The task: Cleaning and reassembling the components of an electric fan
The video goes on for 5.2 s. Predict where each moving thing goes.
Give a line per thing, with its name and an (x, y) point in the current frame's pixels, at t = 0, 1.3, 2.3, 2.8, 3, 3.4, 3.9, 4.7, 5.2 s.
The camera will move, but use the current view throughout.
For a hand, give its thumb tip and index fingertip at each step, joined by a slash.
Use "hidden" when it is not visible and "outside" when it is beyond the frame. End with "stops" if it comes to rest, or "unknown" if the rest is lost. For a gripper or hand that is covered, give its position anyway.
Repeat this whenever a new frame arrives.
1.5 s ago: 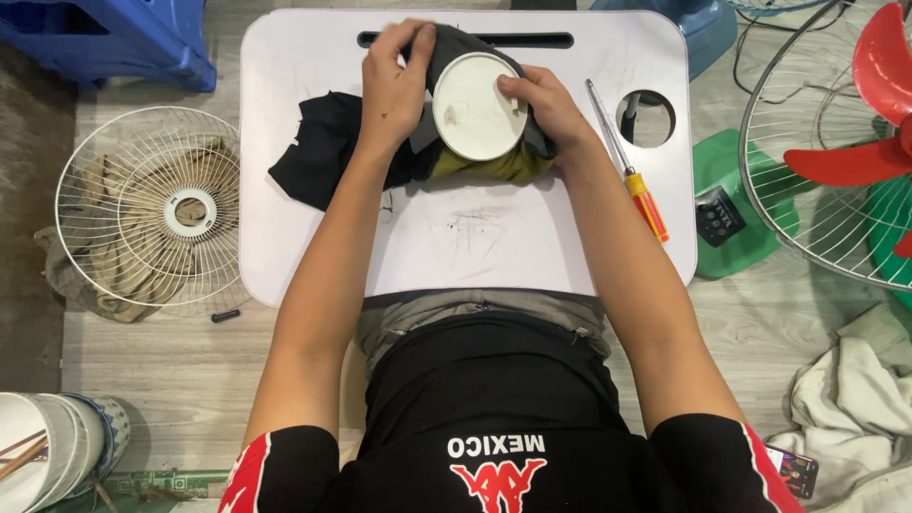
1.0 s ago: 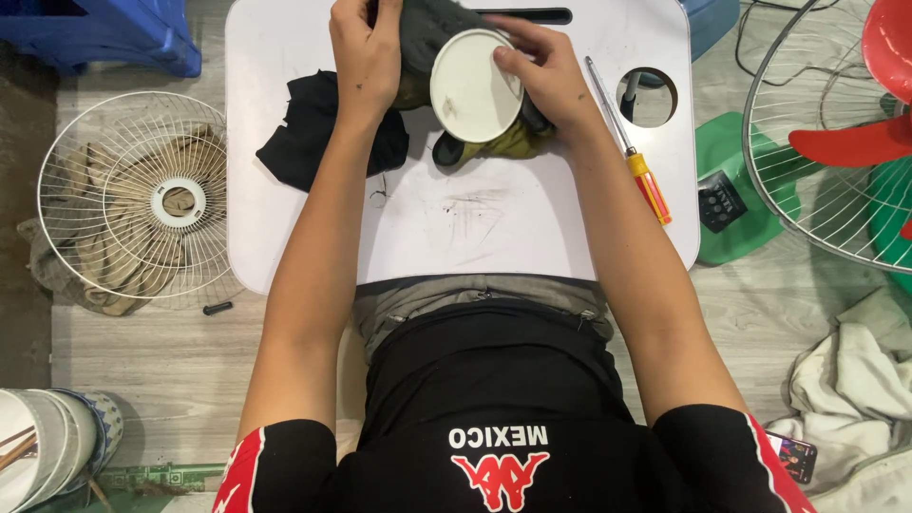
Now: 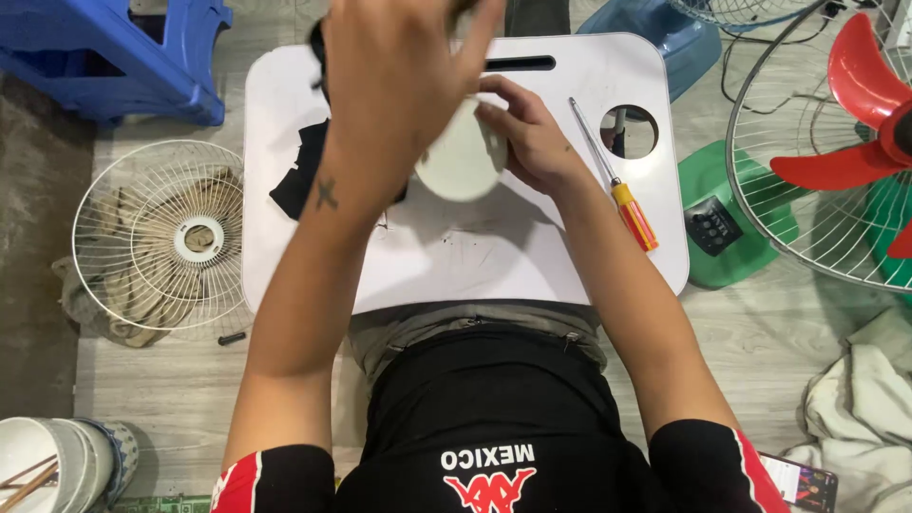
gray and yellow cloth: hidden (458, 197) (452, 187) (457, 161) (465, 163) (458, 154) (463, 118) (462, 154) (458, 155)
right hand: (483, 113)/(474, 102) (463, 135)/(441, 109) (467, 139)/(459, 122) (531, 72)/(515, 34) (490, 104)/(480, 76) (488, 96)/(473, 98) (501, 87)/(512, 72) (485, 106)/(476, 78) (482, 118)/(464, 85)

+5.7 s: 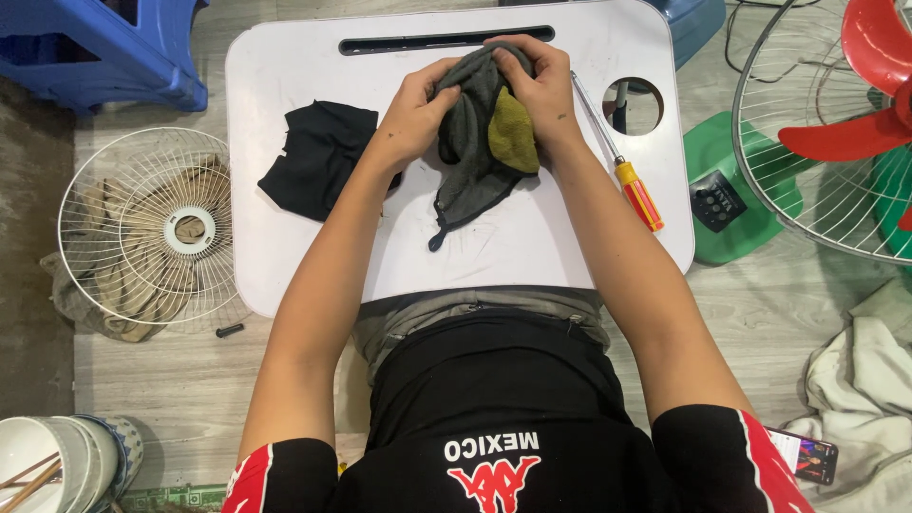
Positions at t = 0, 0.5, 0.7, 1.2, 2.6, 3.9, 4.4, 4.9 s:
round white plastic cap: hidden (491, 138) hidden hidden hidden (485, 68) (509, 34) (469, 51)
gray and yellow cloth: (482, 131) (453, 144) (463, 137) (467, 105) (452, 74) (459, 82) (416, 69) (437, 104)
left hand: (453, 94)/(476, 67) (458, 80)/(453, 92) (456, 85)/(463, 71) (459, 97)/(458, 73) (427, 77)/(427, 15) (428, 57)/(439, 15) (390, 46)/(384, 14) (443, 65)/(433, 55)
right hand: (494, 57)/(484, 45) (476, 100)/(469, 77) (488, 72)/(477, 60) (505, 63)/(495, 13) (479, 80)/(478, 38) (488, 68)/(484, 23) (515, 60)/(538, 10) (479, 84)/(495, 15)

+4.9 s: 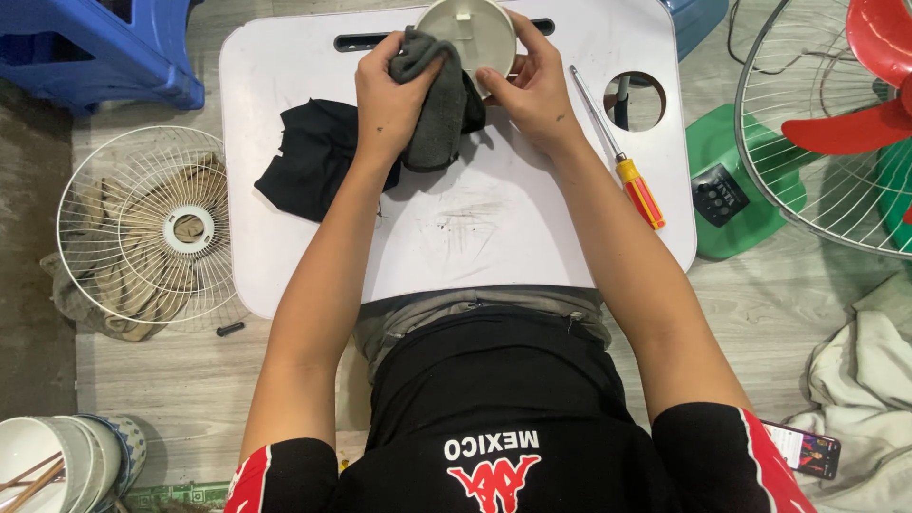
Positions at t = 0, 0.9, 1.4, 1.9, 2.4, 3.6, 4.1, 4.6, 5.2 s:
round white plastic cap: (467, 46) (421, 46) (106, 237) (194, 243) stops
gray and yellow cloth: (436, 100) (459, 73) stops
red five-blade fan propeller: (902, 103) (902, 103) (902, 103) (902, 103) (902, 103) (902, 103) outside outside outside
green fan stand with motor: (741, 181) (741, 181) (741, 181) (741, 181) (764, 173) (851, 210) stops
left hand: (441, 60)/(431, 50) (388, 57)/(393, 64) (76, 247)/(57, 242) (125, 258)/(108, 244) (353, 183)/(345, 145) (656, 201)/(693, 179) (755, 143)/(863, 83) (746, 173)/(819, 112) (799, 166)/(866, 121)
right hand: (478, 79)/(494, 8) (463, 80)/(475, 14) (513, 146)/(513, 136) (719, 276)/(728, 273) (760, 188)/(834, 179) (901, 338)/outside (901, 188)/outside (880, 168)/outside (880, 171)/outside

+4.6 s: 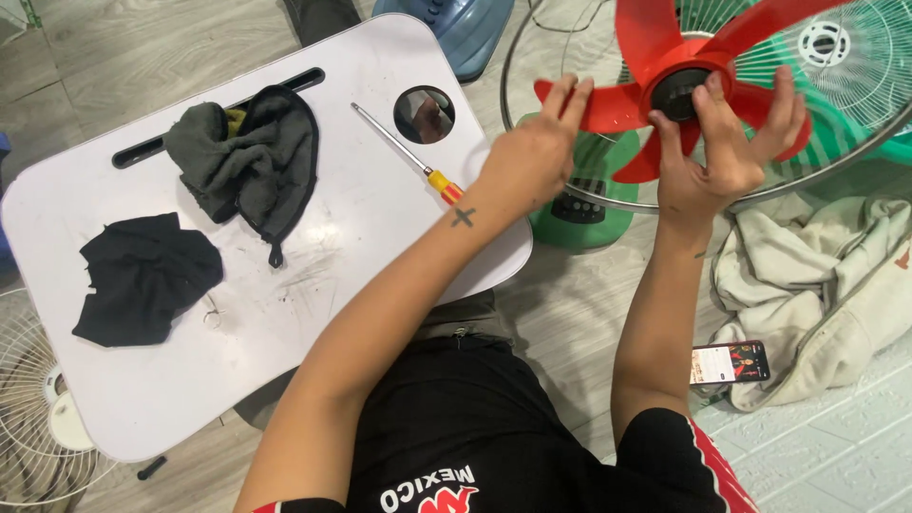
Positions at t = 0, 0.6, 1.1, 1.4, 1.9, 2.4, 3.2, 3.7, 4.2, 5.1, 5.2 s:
left hand: (554, 150)/(579, 78) (584, 133)/(606, 79) (604, 148)/(609, 87) (620, 233)/(638, 229) (597, 146)/(626, 69) (615, 134)/(635, 89) (697, 136)/(704, 128) (700, 139)/(701, 136) (693, 123)/(706, 118) (625, 72)/(637, 36) (622, 75)/(631, 41)
right hand: (655, 106)/(690, 90) (658, 108)/(684, 95) (666, 111)/(687, 92) (661, 121)/(684, 95) (659, 114)/(696, 97) (686, 176)/(722, 139) (773, 142)/(826, 104) (770, 143)/(820, 112) (763, 153)/(807, 119) (654, 117)/(698, 108) (653, 111)/(702, 113)

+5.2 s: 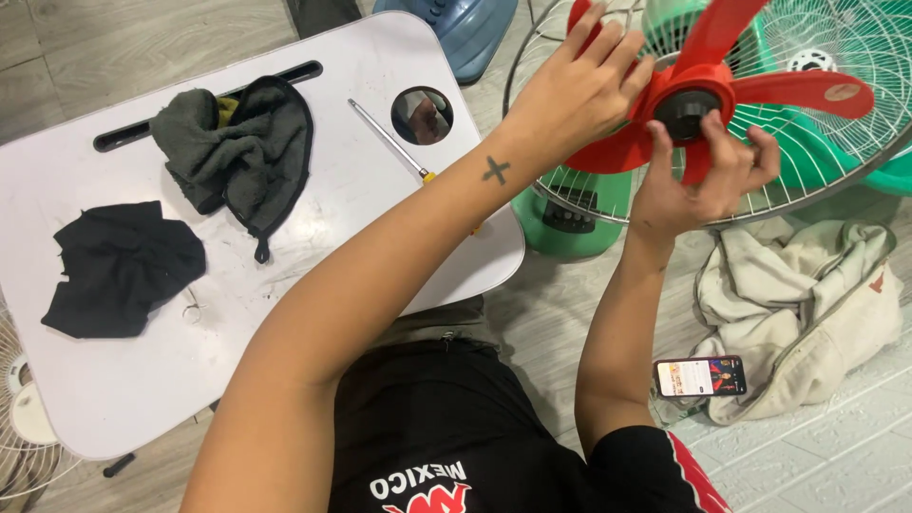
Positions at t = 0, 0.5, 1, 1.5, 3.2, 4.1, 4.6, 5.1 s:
red five-blade fan propeller: (688, 103) (699, 100) (683, 87) (673, 102) (287, 253) stops
round black blade knob: (688, 114) (575, 219) (218, 345) (199, 371) (177, 351) stops
gray-rimmed wire fan grille: (690, 86) (690, 86) (690, 86) (690, 86) (690, 86) (732, 134) (370, 272) (400, 207)
black ring lock nut: hidden hidden hidden hidden (696, 92) (696, 217) (441, 362) (162, 393)
left hand: (628, 80)/(640, 46) (540, 205)/(588, 163) (247, 349)/(218, 316) (214, 368)/(186, 347) (196, 343)/(160, 319) (660, 285)/(706, 188) (434, 414)/(448, 364) (182, 437)/(71, 419)
right hand: (657, 117)/(707, 122) (544, 208)/(599, 181) (628, 122)/(737, 51) (636, 112)/(695, 62) outside (872, 292)/(895, 192) (545, 284)/(529, 196) (564, 239)/(556, 153)

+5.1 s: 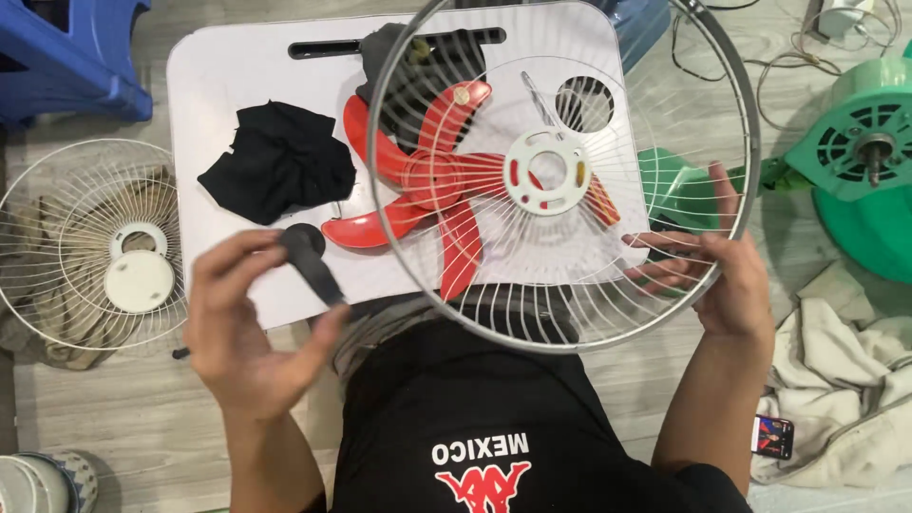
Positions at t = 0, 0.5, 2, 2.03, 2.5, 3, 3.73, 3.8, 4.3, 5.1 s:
red five-blade fan propeller: (435, 181) (435, 181) (435, 181) (435, 181) (435, 181) (435, 181) (435, 181) (435, 181) (443, 200) (427, 209)
gray-rimmed wire fan grille: (546, 172) (507, 170) (434, 215) (429, 214) (231, 152) (9, 206) (141, 265) stops
black ring lock nut: (312, 266) (370, 246) (335, 222) (335, 222) (335, 222) (335, 222) (335, 222) (335, 222) (328, 232) (292, 227)
black cloth rag: (278, 161) (278, 161) (278, 161) (278, 161) (278, 161) (278, 161) (278, 161) (278, 161) (278, 161) (257, 149)
left hand: (350, 306)/(287, 253) (387, 281)/(368, 232) (282, 278)/(270, 207) (275, 275)/(265, 206) (106, 302)/(88, 245) (15, 352)/outside (112, 338)/(12, 368) (125, 316)/(37, 317) (349, 255)/(334, 212) (229, 152)/(228, 142)
right hand: (707, 243)/(711, 167) (659, 242)/(671, 165) (601, 261)/(607, 180) (601, 263)/(605, 180) (489, 231)/(483, 182) (495, 220)/(479, 177) (509, 218)/(484, 184) (509, 218)/(484, 184) (523, 214)/(506, 190) (495, 242)/(496, 192)

